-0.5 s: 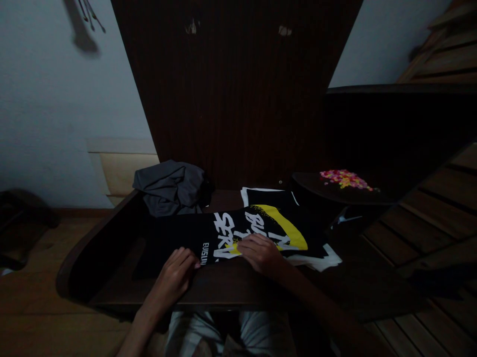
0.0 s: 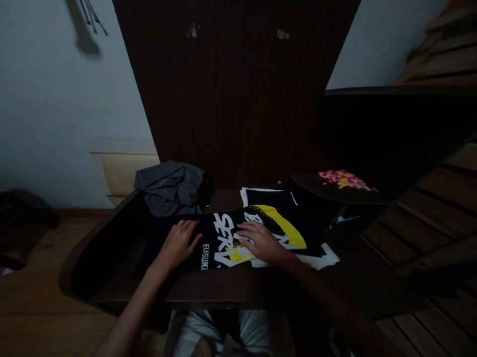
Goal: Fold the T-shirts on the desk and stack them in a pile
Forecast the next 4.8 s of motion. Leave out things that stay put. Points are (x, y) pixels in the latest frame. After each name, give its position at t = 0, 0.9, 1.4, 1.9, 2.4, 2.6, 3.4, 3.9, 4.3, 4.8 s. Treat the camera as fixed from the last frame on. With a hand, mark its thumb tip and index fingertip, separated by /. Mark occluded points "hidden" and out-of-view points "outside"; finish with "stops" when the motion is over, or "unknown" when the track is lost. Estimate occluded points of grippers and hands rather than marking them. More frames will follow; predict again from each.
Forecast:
left hand: (200, 235)/(201, 227) (183, 230)/(189, 223) (175, 237)/(182, 230) (169, 228)/(174, 224) (172, 223)/(162, 229) (175, 213)/(163, 226) (169, 250)/(168, 240) (165, 220)/(160, 214) (165, 210)/(167, 204) (189, 218)/(191, 214)
right hand: (240, 240)/(234, 235) (215, 225)/(208, 213) (215, 228)/(211, 225) (237, 216)/(234, 215) (248, 210)/(247, 206) (249, 211)/(248, 206) (246, 213)/(240, 208) (247, 213)/(247, 207) (248, 211)/(250, 208) (249, 213)/(238, 208)

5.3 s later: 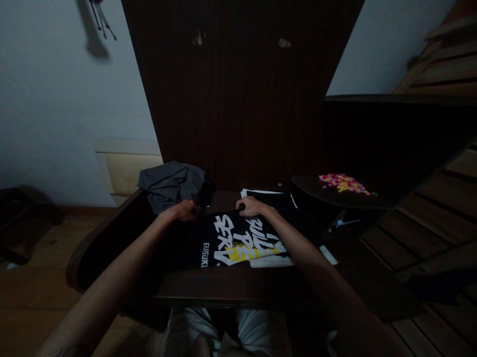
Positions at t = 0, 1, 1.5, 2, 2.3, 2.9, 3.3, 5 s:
left hand: (195, 219)/(197, 220) (191, 227)/(180, 230) (184, 226)/(187, 219) (171, 224)/(167, 223) (167, 213)/(159, 210) (174, 242)/(174, 239) (171, 232)/(171, 233) (167, 229)/(153, 240)
right hand: (241, 214)/(237, 212) (235, 217)/(235, 212) (239, 219)/(229, 221) (238, 220)/(228, 219) (238, 220)/(228, 219) (251, 211)/(249, 204) (263, 211)/(264, 209) (260, 215)/(265, 216)

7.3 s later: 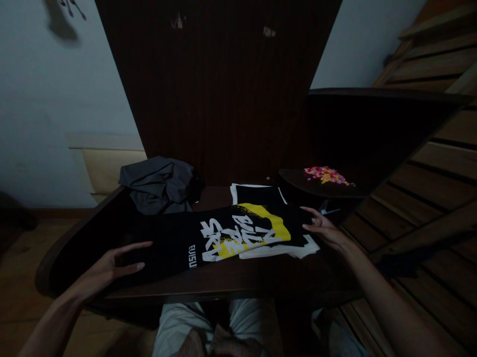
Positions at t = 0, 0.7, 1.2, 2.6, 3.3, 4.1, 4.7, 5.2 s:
left hand: (145, 261)/(151, 245) (139, 270)/(147, 255) (142, 263)/(147, 255) (140, 257)/(144, 245) (139, 259)/(143, 246) (145, 229)/(135, 220) (142, 226)/(143, 218) (217, 204)/(216, 199)
right hand: (303, 226)/(299, 208) (299, 225)/(299, 211) (300, 217)/(302, 213) (293, 230)/(295, 227) (298, 220)/(301, 217) (294, 222)/(293, 216) (290, 214)/(289, 214) (295, 195)/(291, 206)

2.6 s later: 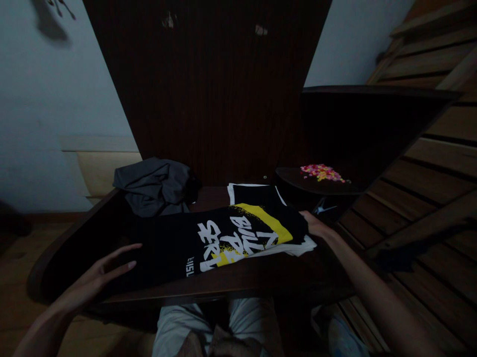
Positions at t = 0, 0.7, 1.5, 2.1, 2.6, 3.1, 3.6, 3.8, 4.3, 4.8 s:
left hand: (136, 259)/(141, 247) (135, 262)/(139, 248) (141, 231)/(131, 222) (138, 228)/(139, 220) (213, 204)/(213, 199) (243, 203)/(240, 208) (248, 210)/(244, 210) (246, 208)/(244, 209) (244, 208)/(245, 203) (243, 208)/(245, 205)
right hand: (290, 228)/(292, 226) (295, 218)/(298, 215) (291, 220)/(290, 214) (287, 212)/(286, 212) (291, 193)/(288, 204) (275, 197)/(279, 198) (278, 198)/(274, 192) (268, 194)/(268, 190) (272, 196)/(268, 190) (275, 194)/(275, 193)

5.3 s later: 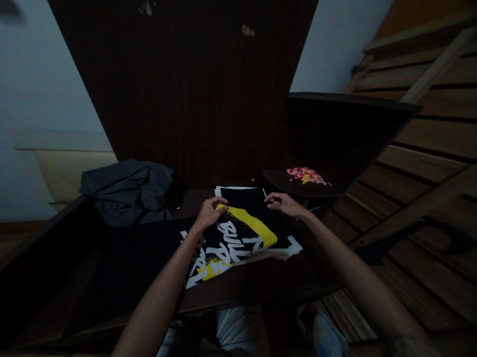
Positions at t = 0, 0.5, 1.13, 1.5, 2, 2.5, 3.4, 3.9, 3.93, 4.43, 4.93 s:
left hand: (227, 208)/(228, 203) (226, 208)/(228, 203) (229, 210)/(229, 208) (229, 207)/(227, 210) (226, 206)/(223, 210) (222, 210)/(211, 216) (186, 218)/(183, 219) (183, 219)/(176, 221) (182, 219)/(176, 221) (171, 229)/(159, 234) (133, 230)/(124, 236)
right hand: (267, 207)/(265, 204) (264, 215)/(261, 208) (273, 206)/(269, 202) (277, 196)/(276, 197) (261, 197)/(265, 199) (259, 203)/(261, 202) (267, 208)/(274, 212) (272, 209)/(278, 219) (272, 209)/(278, 219) (270, 211)/(279, 218) (270, 210)/(274, 209)

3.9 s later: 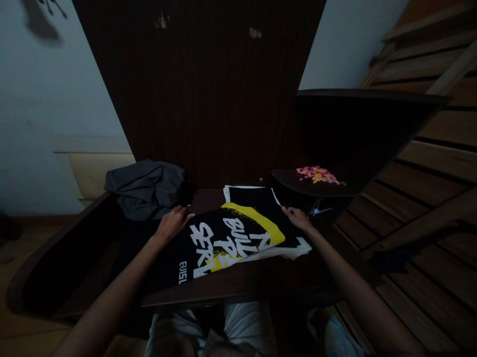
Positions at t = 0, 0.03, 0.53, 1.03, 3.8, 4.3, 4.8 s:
black T-shirt with white and yellow print: (204, 244) (204, 244) (204, 244) (205, 243) (204, 243) (191, 241) (190, 240)
left hand: (193, 215)/(187, 217) (193, 215)/(187, 218) (182, 225)/(172, 228) (149, 224)/(142, 229) unknown
right hand: (281, 208)/(287, 218) (281, 208)/(287, 218) (279, 210)/(288, 217) (279, 209)/(283, 209) (265, 208)/(266, 198) (256, 208)/(260, 202) (269, 213)/(267, 205)

